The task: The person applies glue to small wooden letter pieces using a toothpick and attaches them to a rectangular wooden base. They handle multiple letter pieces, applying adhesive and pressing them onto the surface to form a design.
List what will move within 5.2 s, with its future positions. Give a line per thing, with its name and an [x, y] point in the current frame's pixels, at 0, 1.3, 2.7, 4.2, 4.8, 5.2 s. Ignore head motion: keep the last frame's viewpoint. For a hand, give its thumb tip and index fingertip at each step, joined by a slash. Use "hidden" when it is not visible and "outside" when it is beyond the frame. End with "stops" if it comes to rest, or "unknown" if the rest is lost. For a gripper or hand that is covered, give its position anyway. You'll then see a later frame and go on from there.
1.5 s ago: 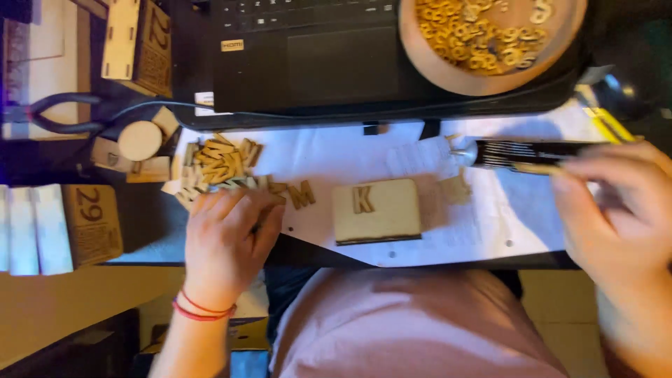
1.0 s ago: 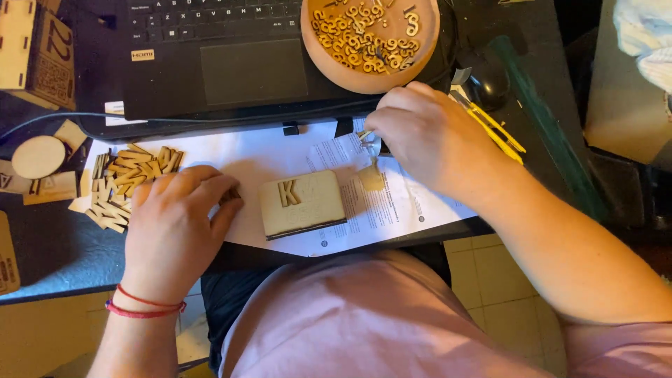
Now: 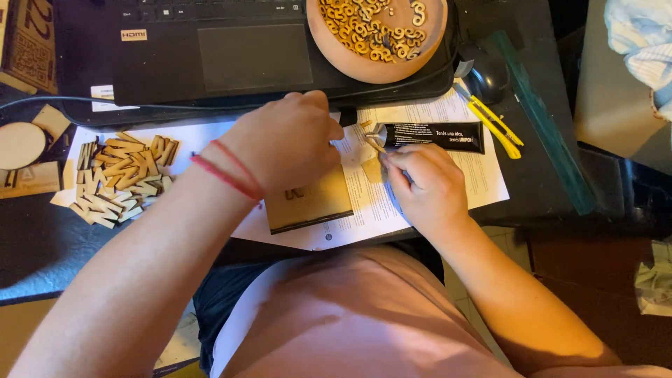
wooden letter M: hidden hidden [315, 201] [347, 234] stops
thin wooden glue stick: [376, 146] [367, 147] [369, 202] [374, 241] [381, 241] [376, 257]
left hand: [325, 148]/[330, 151] [339, 150]/[330, 141] [290, 223]/[310, 167] [324, 259]/[337, 199] stops
right hand: [386, 158]/[390, 161] [387, 161]/[378, 165] [394, 214]/[388, 191] [412, 233]/[399, 241] [419, 237]/[404, 240] [407, 251]/[395, 252]

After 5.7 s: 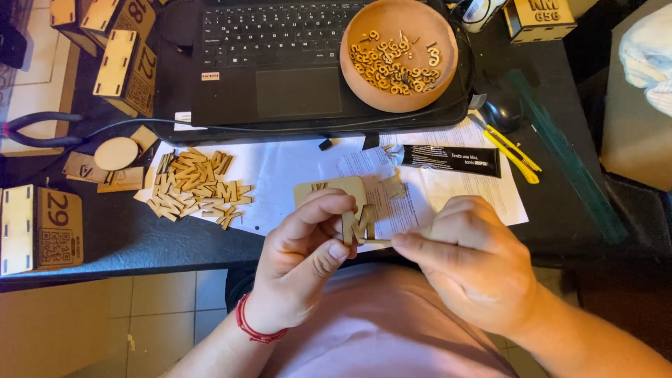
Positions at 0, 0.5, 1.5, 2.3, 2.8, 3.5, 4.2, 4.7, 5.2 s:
wooden letter M: [358, 224] [269, 193] [264, 188] [264, 192] [264, 194] [265, 192] [277, 192] [301, 183] [317, 191]
thin wooden glue stick: [378, 242] [404, 142] [407, 143] [386, 151] [383, 158] [395, 147] [436, 114] outside hidden
black glue tube: [447, 159] [421, 155] [418, 155] [420, 163] [419, 164] [444, 161] stops
left hand: [344, 248]/[349, 204] [262, 211]/[253, 178] [255, 201]/[246, 171] [257, 204]/[249, 173] [257, 204]/[250, 172] [257, 205]/[250, 172] [269, 208]/[264, 176] [288, 204]/[289, 162] [302, 217]/[294, 162]
right hand: [410, 246]/[398, 241] [421, 142]/[413, 140] [421, 143]/[415, 141] [394, 131]/[396, 141] [390, 141]/[395, 147] [408, 137]/[409, 140] [454, 114]/[443, 128] outside unknown

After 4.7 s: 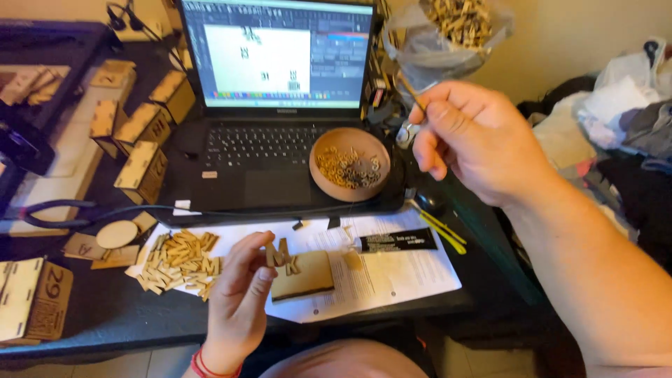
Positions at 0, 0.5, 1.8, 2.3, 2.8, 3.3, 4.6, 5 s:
wooden letter M: [277, 253] [290, 255] [318, 298] [322, 300] [322, 303] [321, 311] [322, 324] [323, 326]
thin wooden glue stick: [411, 90] hidden [329, 298] [330, 317] [332, 319] [335, 315] [340, 312] [340, 306]
left hand: [266, 269]/[269, 237] [277, 275]/[274, 235] [302, 321]/[297, 263] [305, 325]/[301, 267] [306, 328]/[302, 270] [303, 335]/[303, 277] [303, 346]/[305, 291] [304, 348]/[309, 291]
right hand: [431, 100]/[416, 121] [450, 97]/[436, 103] [355, 302]/[348, 285] [355, 319]/[349, 303] [356, 315]/[347, 302] [364, 313]/[350, 301] [363, 316]/[366, 305] [364, 313]/[371, 307]

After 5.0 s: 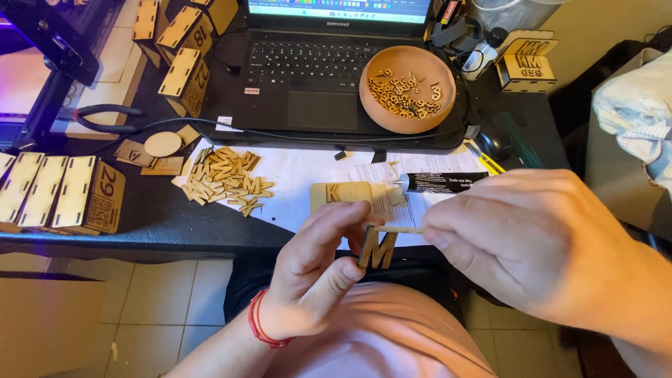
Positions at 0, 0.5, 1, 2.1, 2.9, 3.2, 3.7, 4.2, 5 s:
wooden letter M: [377, 248] [382, 249] [385, 253] [383, 254] [373, 248] [350, 242] [348, 255] [303, 241] [346, 236]
thin wooden glue stick: [399, 229] [398, 251] [406, 243] [403, 266] [414, 249] [402, 273] [388, 269] [385, 259] [381, 243]
left hand: [354, 267]/[363, 209] [358, 267]/[364, 208] [363, 269]/[369, 209] [360, 274]/[370, 213] [349, 265]/[359, 206] [325, 258]/[344, 196] [325, 268]/[336, 216] [285, 257]/[290, 199] [332, 252]/[333, 215]
right hand: [428, 239]/[434, 234] [425, 252]/[434, 252] [434, 249]/[440, 252] [433, 273]/[437, 276] [442, 256]/[439, 260] [437, 285]/[427, 285] [422, 277]/[424, 288] [456, 221]/[449, 206] [400, 257]/[408, 258]

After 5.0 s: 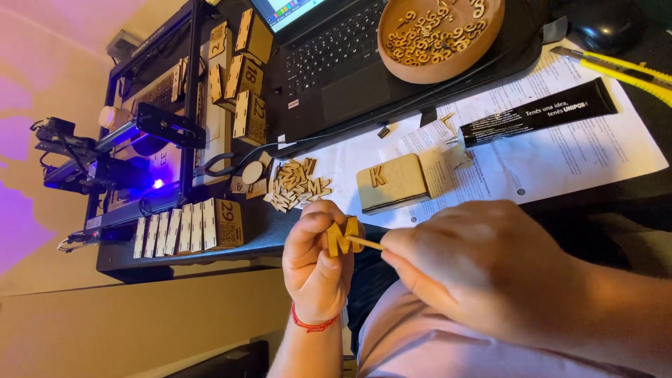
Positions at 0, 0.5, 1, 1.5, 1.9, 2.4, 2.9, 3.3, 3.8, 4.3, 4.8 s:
wooden letter M: [344, 237] [344, 235] [334, 227] [343, 231] [302, 224] [303, 231] [292, 231] [293, 230] [353, 221] [368, 223] [371, 230]
thin wooden glue stick: [365, 243] [369, 243] [378, 248] [371, 233] [479, 155] [453, 158] [448, 151] [447, 155] [428, 200] [391, 238] [387, 245]
left hand: [331, 255]/[327, 221] [331, 255]/[329, 220] [323, 244]/[321, 204] [332, 250]/[326, 210] [297, 244]/[286, 207] [295, 250]/[284, 214] [284, 249]/[276, 215] [285, 248]/[278, 214] [340, 239]/[342, 201] [354, 244]/[357, 199] [356, 251]/[361, 206]
right hand: [394, 252]/[397, 253] [398, 253]/[404, 252] [406, 257]/[409, 253] [404, 240]/[412, 244] [493, 161]/[490, 159] [468, 166]/[462, 162] [462, 162]/[475, 177] [463, 163]/[474, 177] [451, 211]/[447, 202] [413, 243]/[408, 237] [413, 255]/[402, 243]

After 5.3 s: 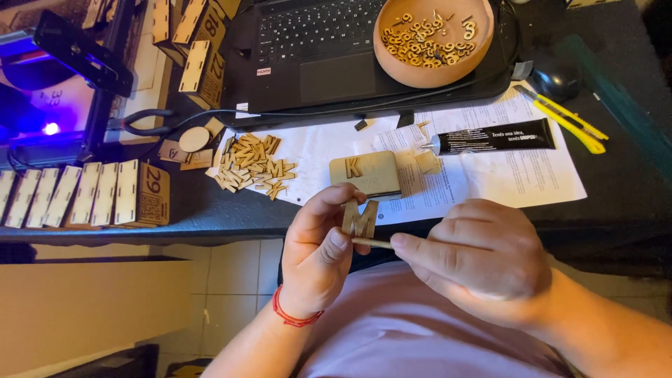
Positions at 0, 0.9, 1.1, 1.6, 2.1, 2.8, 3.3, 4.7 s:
wooden letter M: [359, 218] [373, 168] [371, 163] [370, 165] [372, 151] [365, 149] [364, 148] [374, 167]
thin wooden glue stick: [373, 243] [440, 189] [437, 189] [437, 191] [405, 201] [390, 195] [389, 195] [398, 207]
left hand: [343, 236]/[348, 192] [375, 179]/[386, 145] [373, 175]/[389, 132] [378, 173]/[387, 133] [370, 164]/[371, 131] [357, 155]/[362, 148] [357, 155]/[361, 148] [368, 153]/[363, 151]
right hand: [401, 252]/[397, 239] [446, 192]/[444, 183] [449, 193]/[445, 185] [446, 196]/[443, 187] [418, 193]/[416, 194] [397, 182]/[406, 191] [396, 182]/[407, 190] [401, 192]/[420, 207]

